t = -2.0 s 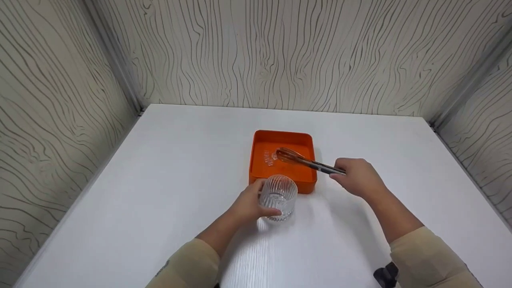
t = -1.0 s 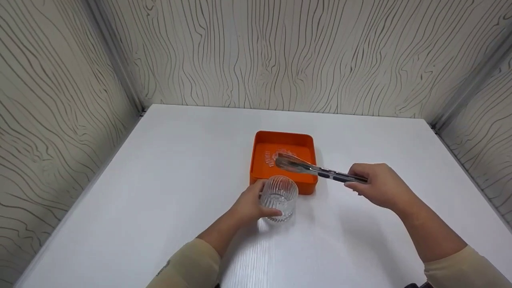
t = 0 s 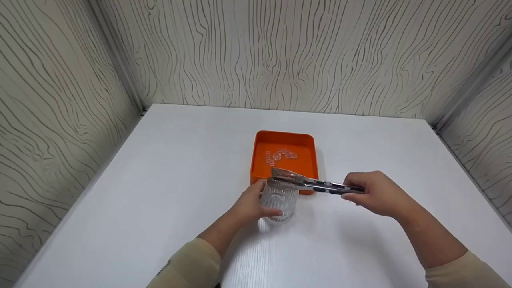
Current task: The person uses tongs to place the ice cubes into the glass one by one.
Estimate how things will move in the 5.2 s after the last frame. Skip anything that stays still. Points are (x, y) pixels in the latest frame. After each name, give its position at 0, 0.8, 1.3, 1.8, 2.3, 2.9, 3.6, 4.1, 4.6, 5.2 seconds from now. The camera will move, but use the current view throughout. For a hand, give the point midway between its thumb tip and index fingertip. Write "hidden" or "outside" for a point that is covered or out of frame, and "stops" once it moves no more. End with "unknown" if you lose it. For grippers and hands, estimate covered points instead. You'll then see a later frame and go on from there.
metal tongs with black grips: (315, 185) (315, 180) (315, 170) (311, 166) (301, 169) (295, 170) (293, 170) (293, 170) (297, 169) (303, 164)
right hand: (349, 203) (349, 200) (348, 192) (339, 189) (326, 190) (319, 190) (317, 191) (318, 191) (323, 189) (328, 186)

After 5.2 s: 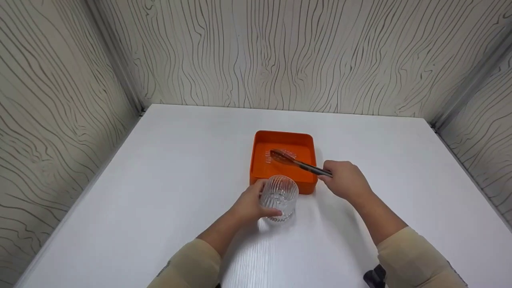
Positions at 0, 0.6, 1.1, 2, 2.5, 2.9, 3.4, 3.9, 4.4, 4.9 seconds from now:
metal tongs with black grips: (302, 164) (307, 162) (313, 163) (316, 177) (316, 182) (317, 182) (318, 176) (315, 166) (309, 162) (299, 163)
small clear ice cube: (274, 154) (275, 151) (275, 152) (275, 171) (274, 177) hidden hidden hidden hidden hidden
right hand: (327, 185) (336, 183) (343, 185) (351, 195) (350, 199) (351, 199) (352, 195) (346, 188) (338, 184) (325, 184)

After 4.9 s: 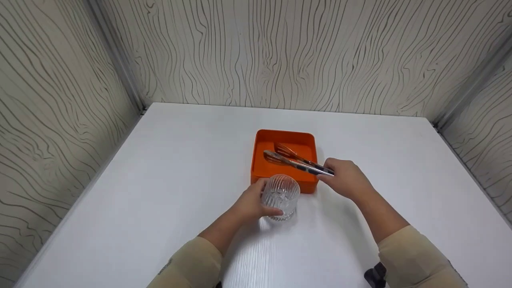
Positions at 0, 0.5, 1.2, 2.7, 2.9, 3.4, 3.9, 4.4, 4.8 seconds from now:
metal tongs with black grips: (301, 162) (295, 164) (291, 166) (293, 165) (295, 164) (302, 160) (311, 166) (318, 173) (317, 181)
small clear ice cube: hidden hidden hidden (267, 157) (268, 154) (271, 150) (275, 155) (277, 164) (275, 175)
right hand: (326, 184) (318, 185) (314, 186) (319, 184) (321, 183) (329, 181) (340, 186) (350, 194) (350, 200)

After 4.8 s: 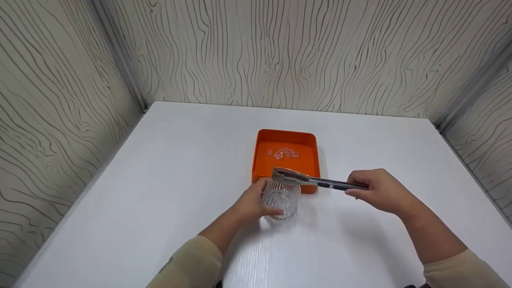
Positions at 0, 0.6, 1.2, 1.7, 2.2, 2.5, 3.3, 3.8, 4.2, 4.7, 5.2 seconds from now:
metal tongs with black grips: (318, 182) (319, 187) (323, 179) (324, 160) (323, 160) (318, 161) (311, 162) (310, 164) (310, 164) (312, 165) (316, 163)
right hand: (352, 201) (353, 204) (357, 198) (356, 185) (351, 183) (345, 182) (337, 183) (335, 186) (337, 186) (340, 187) (343, 185)

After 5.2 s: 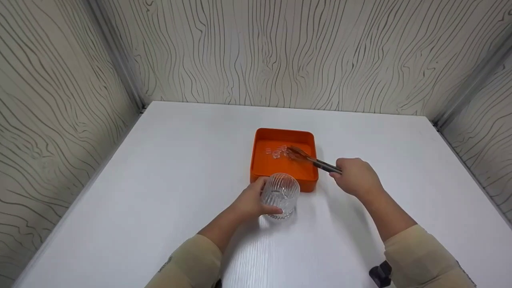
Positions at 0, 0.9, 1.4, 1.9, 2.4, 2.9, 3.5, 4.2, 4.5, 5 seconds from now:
metal tongs with black grips: (314, 162) (313, 165) (316, 160) (319, 157) (323, 163) (327, 174) (327, 181) (327, 173) (325, 166) (320, 160)
small clear ice cube: (290, 153) (289, 157) (287, 149) (286, 145) (283, 155) (282, 168) (283, 177) hidden hidden hidden
right hand: (342, 183) (340, 185) (344, 181) (350, 180) (355, 183) (361, 190) (362, 196) (362, 191) (359, 186) (352, 182)

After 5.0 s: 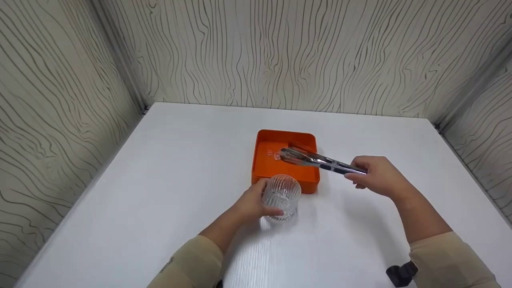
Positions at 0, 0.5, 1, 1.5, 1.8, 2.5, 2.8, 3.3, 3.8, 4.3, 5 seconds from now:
metal tongs with black grips: (322, 162) (317, 158) (311, 160) (306, 162) (305, 161) (308, 162) (310, 161) (316, 157) (322, 157) (322, 162) (324, 171)
small clear ice cube: hidden hidden hidden hidden hidden (287, 153) (288, 151) (289, 146) (289, 146) (283, 155) (280, 167)
right hand: (353, 184) (344, 181) (336, 182) (333, 182) (333, 182) (335, 181) (337, 181) (344, 178) (352, 178) (354, 183) (357, 189)

